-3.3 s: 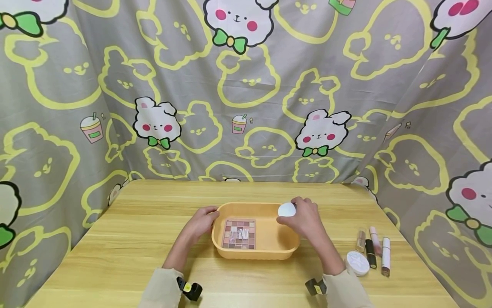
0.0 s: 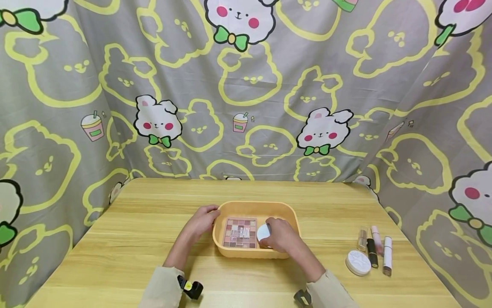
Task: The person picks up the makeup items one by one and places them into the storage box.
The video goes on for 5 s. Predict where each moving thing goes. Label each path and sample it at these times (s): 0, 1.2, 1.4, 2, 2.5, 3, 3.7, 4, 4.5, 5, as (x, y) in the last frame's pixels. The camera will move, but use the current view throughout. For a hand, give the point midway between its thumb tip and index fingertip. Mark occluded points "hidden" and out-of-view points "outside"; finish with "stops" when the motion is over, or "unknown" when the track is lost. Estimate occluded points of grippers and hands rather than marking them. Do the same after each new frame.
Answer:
right hand: (264, 236) (266, 233) (265, 234) (263, 231) (262, 236) (262, 233) (264, 231) (266, 228) (278, 217) (293, 209)

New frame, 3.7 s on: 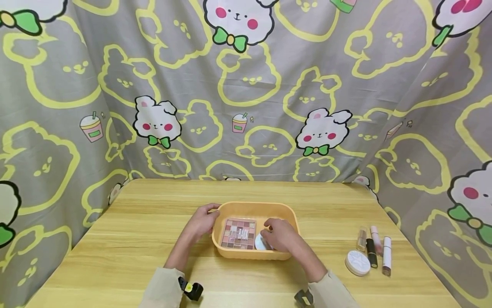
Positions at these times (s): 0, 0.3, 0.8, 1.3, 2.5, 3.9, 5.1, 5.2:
right hand: (263, 231) (265, 228) (278, 217) (293, 209) (325, 214) (342, 236) unknown

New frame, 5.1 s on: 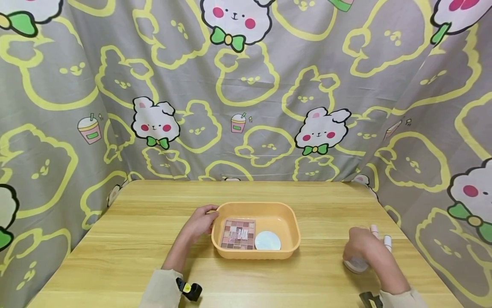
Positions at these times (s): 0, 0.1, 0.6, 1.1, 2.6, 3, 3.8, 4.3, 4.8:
white round powder jar: (355, 260) (354, 260) (342, 249) (338, 244) (326, 224) (321, 220) (302, 211) (290, 209) (278, 207)

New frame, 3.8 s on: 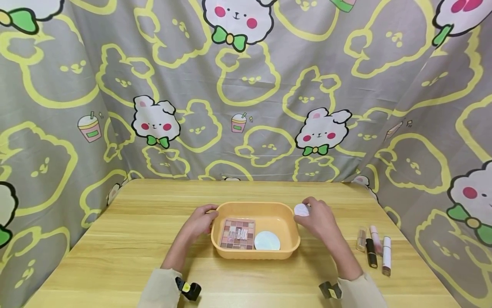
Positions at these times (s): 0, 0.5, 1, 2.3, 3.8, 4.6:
white round powder jar: (302, 211) (291, 209) (279, 207) (267, 213) (265, 221) (264, 222)
right hand: (301, 213) (289, 210) (277, 209) (264, 215) (262, 223) (263, 222)

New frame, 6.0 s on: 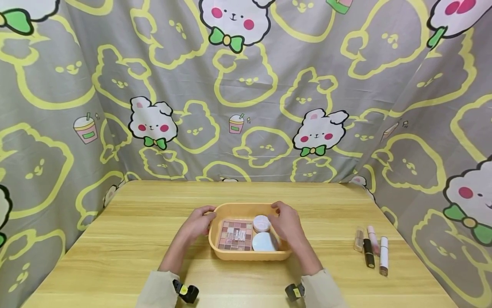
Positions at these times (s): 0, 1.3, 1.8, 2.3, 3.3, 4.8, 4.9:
right hand: (271, 213) (311, 206) (320, 208) (331, 212) (345, 215) (361, 232) (362, 232)

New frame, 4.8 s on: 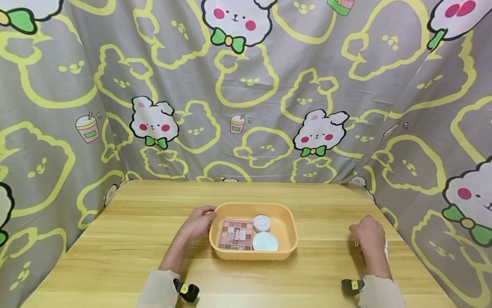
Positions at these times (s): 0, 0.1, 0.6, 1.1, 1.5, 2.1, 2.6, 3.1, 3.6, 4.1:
small translucent beige makeup tube: (357, 240) (358, 240) (354, 238) (350, 237) (347, 235) (343, 233) (342, 233) (338, 230) (330, 225) (323, 222)
right hand: (361, 232) (362, 232) (361, 234) (358, 237) (352, 236) (346, 235) (345, 234) (343, 230) (333, 222) (325, 219)

